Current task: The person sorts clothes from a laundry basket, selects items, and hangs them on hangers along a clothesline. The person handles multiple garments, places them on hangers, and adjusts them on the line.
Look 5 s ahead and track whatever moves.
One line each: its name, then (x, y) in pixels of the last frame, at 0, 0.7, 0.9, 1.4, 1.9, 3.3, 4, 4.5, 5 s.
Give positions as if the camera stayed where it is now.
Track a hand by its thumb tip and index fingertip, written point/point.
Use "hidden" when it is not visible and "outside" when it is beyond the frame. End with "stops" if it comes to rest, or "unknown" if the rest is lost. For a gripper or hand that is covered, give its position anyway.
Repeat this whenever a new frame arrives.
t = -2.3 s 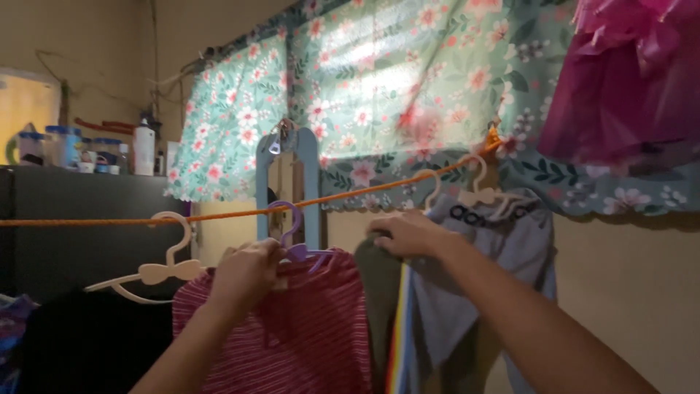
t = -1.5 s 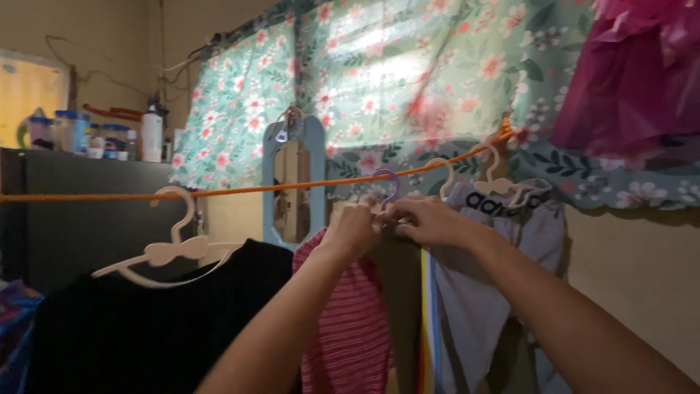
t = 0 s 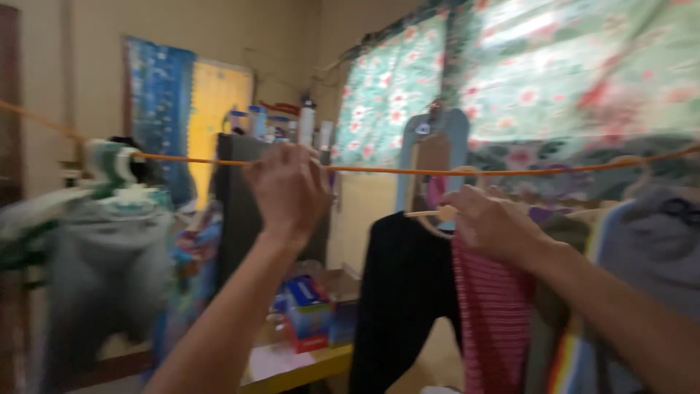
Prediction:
black long-sleeve shirt on cream hanger: (410, 290) (413, 320) (413, 327) (406, 330) (414, 318) stops
blue cartoon-print garment on hanger: (191, 279) (277, 304) (271, 298) (302, 299) (312, 279) (341, 281) stops
gray shorts on white hanger: (104, 285) (104, 285) (104, 285) (104, 285) (104, 285) (104, 285) (84, 315) (221, 317) (234, 308)
left hand: (311, 163)/(308, 165) (275, 219)/(250, 190) (292, 219)/(278, 196) (387, 218)/(362, 192) (413, 212)/(405, 201) (248, 199)/(251, 185) (137, 204)/(139, 201) (238, 219)/(241, 211) (272, 209)/(284, 219)
right hand: (451, 215)/(445, 207) (411, 247)/(403, 249) (407, 252)/(399, 252) (402, 240)/(402, 230) (425, 229)/(420, 225) (352, 185)/(340, 188) (181, 202)/(184, 223) (306, 237)/(310, 237) (330, 210)/(320, 201)

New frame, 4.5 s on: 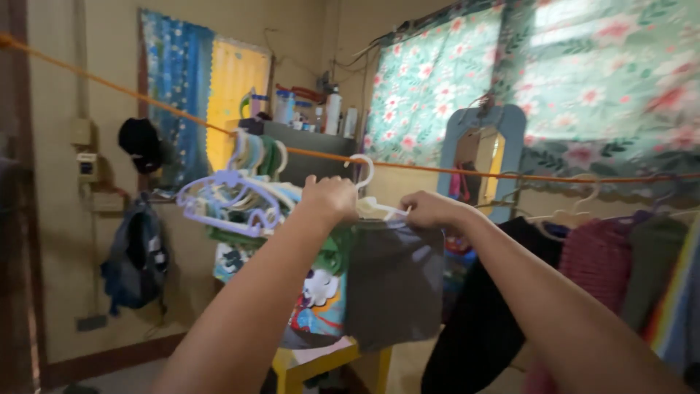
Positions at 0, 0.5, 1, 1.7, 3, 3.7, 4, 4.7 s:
blue cartoon-print garment on hanger: (457, 263) (457, 263) (472, 263) (494, 249) (514, 262) (522, 263) (515, 261) (519, 250)
gray shorts on white hanger: (394, 279) (400, 272) (402, 235) (422, 233) (418, 276) (426, 241) (424, 234) (420, 255)
left hand: (357, 198)/(345, 191) (370, 190)/(377, 200) (379, 170)/(372, 173) (407, 180)/(410, 176) (413, 203)/(416, 201) (454, 173)/(442, 166) (442, 171)/(429, 177) (446, 187)/(439, 192)
right hand: (403, 216)/(401, 216) (427, 190)/(410, 182) (446, 227)/(440, 224) (463, 215)/(454, 213) (476, 218)/(473, 210) (477, 201)/(494, 212) (468, 206)/(479, 219) (473, 215)/(473, 207)

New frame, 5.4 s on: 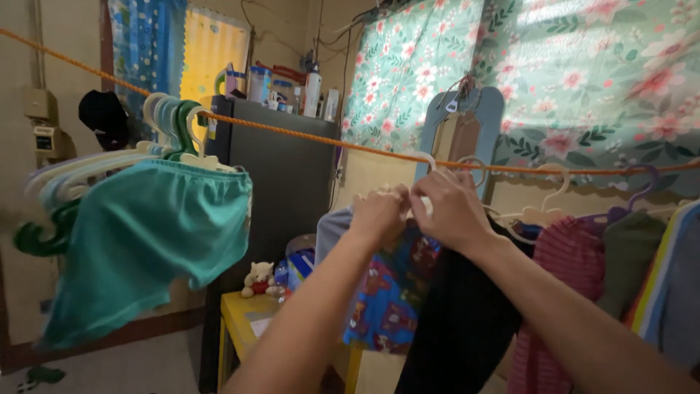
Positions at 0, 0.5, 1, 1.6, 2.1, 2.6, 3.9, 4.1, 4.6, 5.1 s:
gray shorts on white hanger: (339, 246) (355, 255) (351, 260) (356, 317) hidden hidden hidden hidden hidden hidden
teal shorts on cream hanger: (153, 235) (153, 235) (153, 235) (337, 229) (366, 250) hidden hidden hidden hidden hidden
printed garment on green hanger: (49, 235) (49, 235) (72, 230) (289, 271) (322, 269) (365, 271) hidden hidden hidden hidden
left hand: (407, 202)/(404, 196) (247, 174)/(239, 178) (214, 183)/(204, 189) (317, 203)/(314, 213) (298, 186)/(295, 163) (332, 280)/(342, 262) outside outside outside outside
right hand: (411, 198)/(418, 195) (344, 182)/(347, 180) (351, 201)/(351, 181) (354, 222)/(346, 227) (371, 220)/(378, 228) (392, 196)/(379, 183) outside outside outside outside

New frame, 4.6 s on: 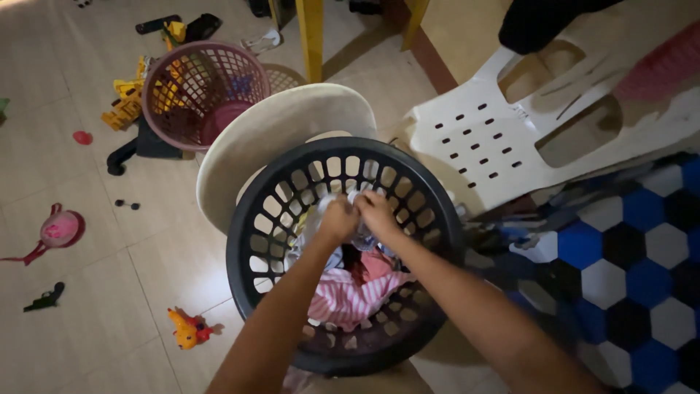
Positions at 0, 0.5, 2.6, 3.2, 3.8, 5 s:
small white printed garment: (348, 219) (356, 193) (353, 215) (361, 217) (345, 206) (365, 215)
left hand: (355, 204)/(349, 204) (350, 191)/(349, 182) (334, 188)/(340, 193) (339, 206)/(331, 204) (341, 184)/(343, 186) (337, 185)/(340, 196)
right hand: (354, 198)/(354, 199) (370, 175)/(375, 180) (381, 256)/(370, 236) (383, 237)/(377, 230) (357, 271)/(350, 260) (413, 205)/(413, 215)

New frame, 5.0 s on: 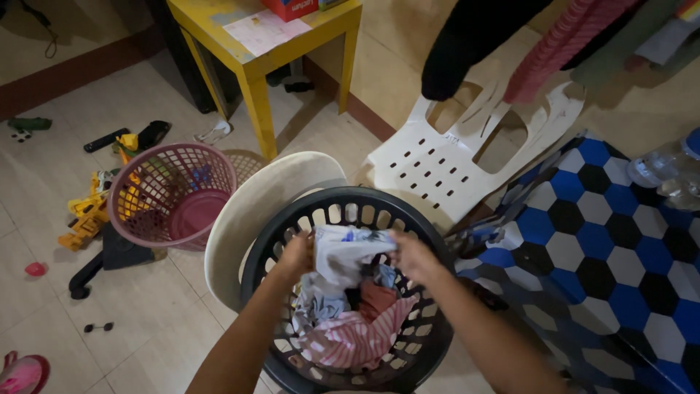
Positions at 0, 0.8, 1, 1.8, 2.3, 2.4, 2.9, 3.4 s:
small white printed garment: (350, 252) (353, 243) (349, 245) (359, 235) (339, 269) (343, 287) (354, 245) (348, 281)
left hand: (319, 233)/(323, 242) (350, 235)/(345, 220) (343, 239)/(344, 224) (327, 219)/(336, 226) (353, 237)/(357, 248) (355, 284)/(345, 284) (323, 278)/(322, 268) (357, 260)/(353, 260)
right hand: (388, 230)/(390, 240) (355, 250)/(358, 236) (356, 253)/(347, 236) (384, 227)/(377, 226) (368, 294)/(383, 294) (381, 289)/(388, 290) (382, 258)/(373, 246) (359, 276)/(358, 259)

